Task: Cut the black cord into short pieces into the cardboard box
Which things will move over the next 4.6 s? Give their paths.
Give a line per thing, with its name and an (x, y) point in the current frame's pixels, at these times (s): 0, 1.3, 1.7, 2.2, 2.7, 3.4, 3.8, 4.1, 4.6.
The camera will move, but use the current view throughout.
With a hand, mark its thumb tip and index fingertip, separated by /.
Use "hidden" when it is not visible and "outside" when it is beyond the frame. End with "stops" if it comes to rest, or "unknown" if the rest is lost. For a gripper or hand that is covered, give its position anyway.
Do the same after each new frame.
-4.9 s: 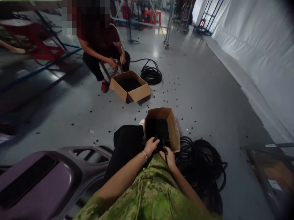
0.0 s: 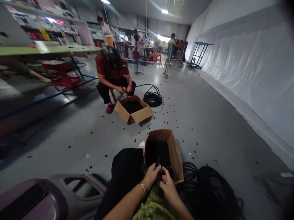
black-handled scissors: (160, 173) (160, 178) (173, 180) (166, 180) (162, 178) (163, 178) (163, 178) (163, 178) (164, 181)
black cord: (157, 165) (156, 150) (160, 158) (157, 166) (158, 168) stops
left hand: (162, 164)/(160, 169) (157, 153)/(157, 154) (158, 160)/(158, 165) (157, 164)/(159, 167) (158, 166)/(159, 165) stops
right hand: (158, 180)/(160, 168) (156, 180)/(155, 174) (167, 176)/(167, 171) (161, 176)/(160, 171) (158, 179)/(158, 173) unknown

